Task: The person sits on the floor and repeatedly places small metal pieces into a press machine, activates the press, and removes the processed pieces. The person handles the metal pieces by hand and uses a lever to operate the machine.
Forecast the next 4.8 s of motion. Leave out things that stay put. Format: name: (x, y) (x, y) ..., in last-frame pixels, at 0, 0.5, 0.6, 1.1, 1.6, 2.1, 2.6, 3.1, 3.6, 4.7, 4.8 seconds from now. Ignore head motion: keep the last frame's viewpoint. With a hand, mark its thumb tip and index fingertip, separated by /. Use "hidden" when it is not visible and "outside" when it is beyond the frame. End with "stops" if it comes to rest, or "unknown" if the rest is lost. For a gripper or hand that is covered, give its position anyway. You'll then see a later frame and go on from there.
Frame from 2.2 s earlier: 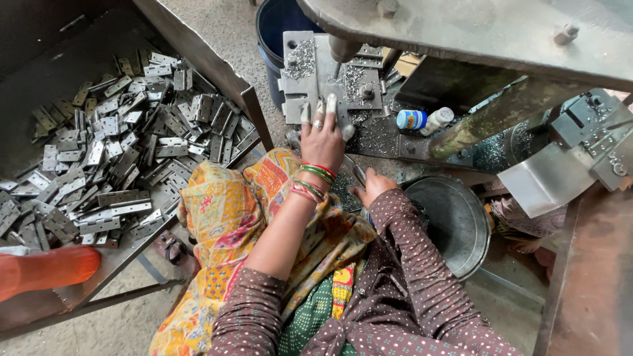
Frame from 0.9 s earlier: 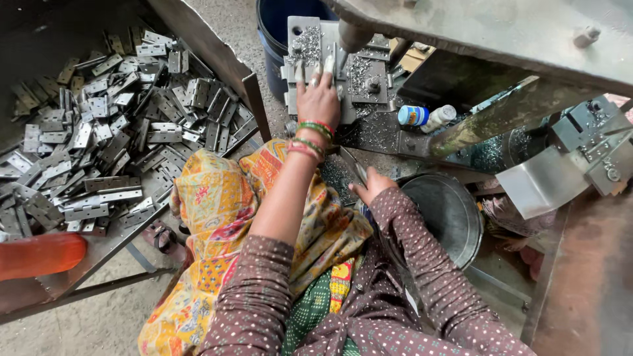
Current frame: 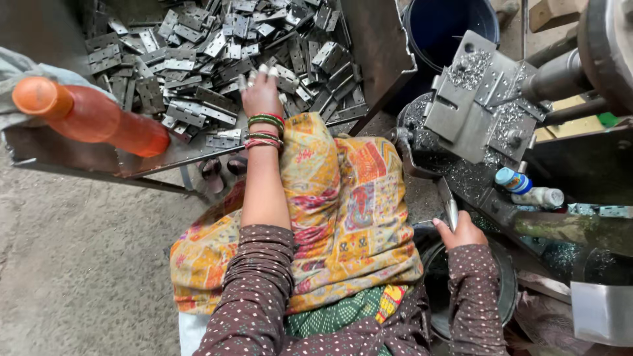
metal press lever: (447, 201) (449, 208) (447, 207) (430, 203) (431, 198) (424, 200) (421, 201) (421, 201) (420, 203) (428, 200) (428, 202)
steel hinge: (283, 77) (280, 71) (277, 71) (448, 112) (466, 123) (470, 118) (470, 111) (471, 106) (480, 92) hidden hidden
left hand: (281, 91)/(276, 65) (293, 78)/(295, 75) (286, 74)/(290, 74) (430, 112)/(439, 97) (449, 141)/(447, 132) (451, 136)/(450, 129) (452, 130)/(447, 128) (450, 127)/(445, 126) (457, 113)/(451, 118) (451, 161)/(448, 142) (452, 157)/(453, 145)
right hand: (435, 222)/(458, 227) (438, 225)/(457, 229) (436, 226)/(454, 231) (416, 217)/(436, 221) (416, 214)/(440, 216) (413, 218)/(431, 219) (410, 217)/(430, 216) (409, 218)/(429, 216) (409, 218)/(426, 217) (413, 213)/(437, 213) (413, 214)/(438, 215)

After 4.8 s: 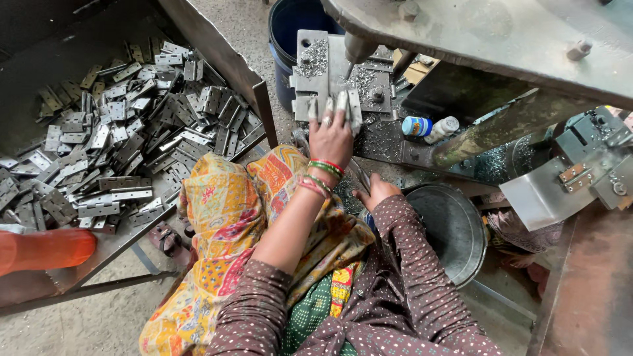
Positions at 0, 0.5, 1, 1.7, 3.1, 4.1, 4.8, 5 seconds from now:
metal press lever: (361, 177) (360, 175) (359, 182) (359, 179) (378, 172) (363, 178) (361, 178) (359, 184)
steel hinge: (353, 107) (348, 99) (346, 89) (345, 83) hidden hidden hidden hidden
steel hinge: hidden hidden hidden hidden (189, 132) (339, 107) (349, 95) (348, 92)
left hand: (347, 130)/(344, 120) (341, 116)/(338, 110) (341, 108)/(339, 103) (341, 105)/(339, 103) (212, 145)/(196, 117) (338, 131)/(333, 112) (342, 113)/(340, 111) (343, 110)/(341, 107)
right hand: (353, 194)/(376, 184) (356, 195)/(377, 187) (356, 199)/(372, 188) (357, 196)/(370, 187) (374, 192)/(394, 188) (356, 197)/(376, 189) (358, 196)/(375, 190) (356, 198)/(370, 193)

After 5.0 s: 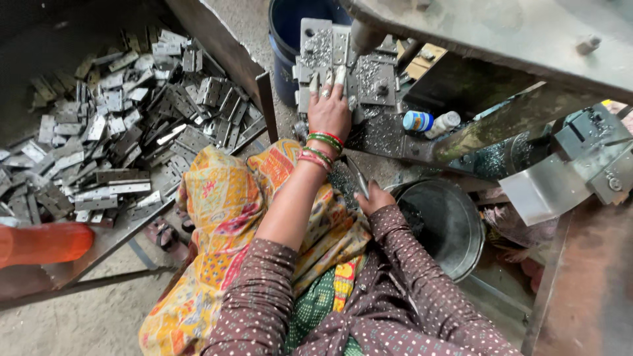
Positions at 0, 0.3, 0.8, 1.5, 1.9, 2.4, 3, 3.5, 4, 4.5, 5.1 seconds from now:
metal press lever: (359, 179) (359, 173) (362, 169) (357, 181) (364, 166) (359, 162) (362, 163) (360, 175) (359, 174) (360, 181) (380, 167)
steel hinge: (350, 86) (349, 81) (347, 68) (346, 61) hidden hidden hidden hidden hidden hidden hidden
steel hinge: hidden hidden hidden hidden (351, 107) (346, 95) (350, 94) (349, 86) (348, 80) (341, 72) hidden
left hand: (345, 104)/(343, 102) (341, 100)/(339, 98) (342, 90)/(339, 90) (340, 83)/(339, 84) (343, 130)/(342, 120) (340, 101)/(344, 88) (343, 108)/(341, 101) (342, 102)/(341, 93) (341, 100)/(340, 101) (344, 96)/(342, 99) (188, 158)/(198, 143)
right hand: (355, 193)/(370, 188) (358, 189)/(372, 183) (357, 186)/(373, 180) (354, 194)/(366, 189) (362, 171)/(377, 159) (368, 169)/(379, 156) (369, 172)/(378, 162) (355, 194)/(371, 185) (353, 193)/(371, 176) (357, 198)/(371, 185) (376, 189)/(397, 181)

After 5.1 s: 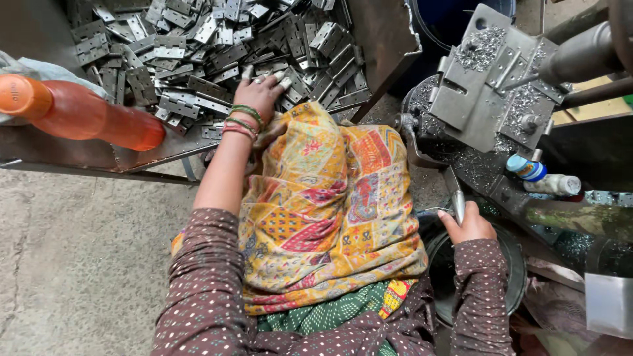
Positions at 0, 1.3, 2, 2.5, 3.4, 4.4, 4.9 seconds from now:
metal press lever: (456, 194) (440, 188) (433, 187) (433, 183) (435, 189) (444, 189) (437, 190)
steel hinge: (269, 77) (435, 69) (479, 100) (486, 84) (494, 75) hidden hidden
left hand: (272, 98)/(287, 86) (432, 93)/(430, 59) (460, 117)/(458, 112) (467, 99)/(463, 96) (476, 107)/(460, 103) (454, 135)/(459, 114) (460, 127)/(457, 126)
right hand: (440, 214)/(466, 216) (425, 205)/(448, 206) (423, 202)/(441, 204) (418, 203)/(439, 205) (425, 204)/(444, 204) (440, 201)/(459, 193) (416, 212)/(446, 200)

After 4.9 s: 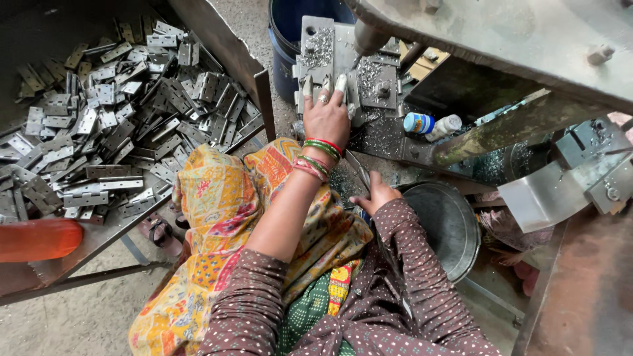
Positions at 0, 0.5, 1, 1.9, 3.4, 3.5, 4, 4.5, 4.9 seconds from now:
metal press lever: (361, 172) (361, 168) (356, 175) (355, 181) (383, 163) (382, 164) (371, 163) (372, 163) (360, 167)
steel hinge: (351, 93) (351, 89) (350, 82) (348, 72) hidden hidden hidden hidden hidden
steel hinge: hidden hidden hidden hidden (156, 174) (158, 176) (153, 179) (153, 187) (266, 75)
left hand: (342, 112)/(341, 112) (342, 105)/(340, 105) (340, 103)/(339, 106) (342, 94)/(340, 95) (164, 178)/(171, 170) (164, 178)/(170, 173) (163, 186)/(162, 170) (155, 183)/(155, 179) (254, 90)/(263, 73)
right hand: (352, 198)/(374, 177) (353, 189)/(376, 175) (352, 195)/(369, 180) (350, 198)/(365, 190) (378, 185)/(400, 177) (378, 186)/(399, 177) (366, 184)/(386, 178) (367, 184)/(387, 176) (355, 188)/(375, 182)

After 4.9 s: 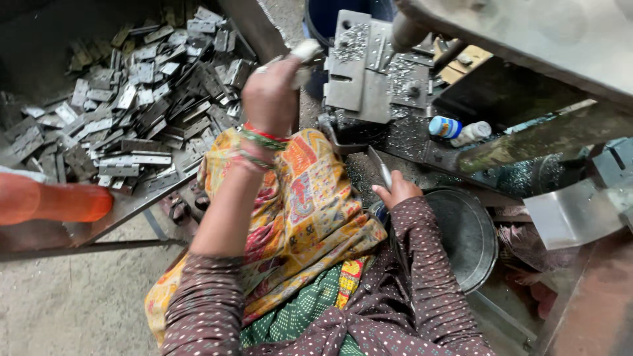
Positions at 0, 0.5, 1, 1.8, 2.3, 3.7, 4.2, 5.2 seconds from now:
metal press lever: (381, 168) (375, 169) (380, 165) (372, 179) (373, 181) (378, 168) (380, 171) (374, 180)
steel hinge: (300, 67) (348, 91) (378, 88) (380, 81) (380, 64) hidden hidden hidden
steel hinge: hidden hidden hidden hidden hidden (379, 86) (381, 100) (381, 69)
left hand: (286, 81)/(297, 64) (342, 114)/(329, 86) (370, 107)/(367, 104) (370, 101)/(368, 99) (373, 87)/(370, 86) (376, 99)/(377, 93) (370, 125)/(367, 108) (373, 89)/(370, 87)

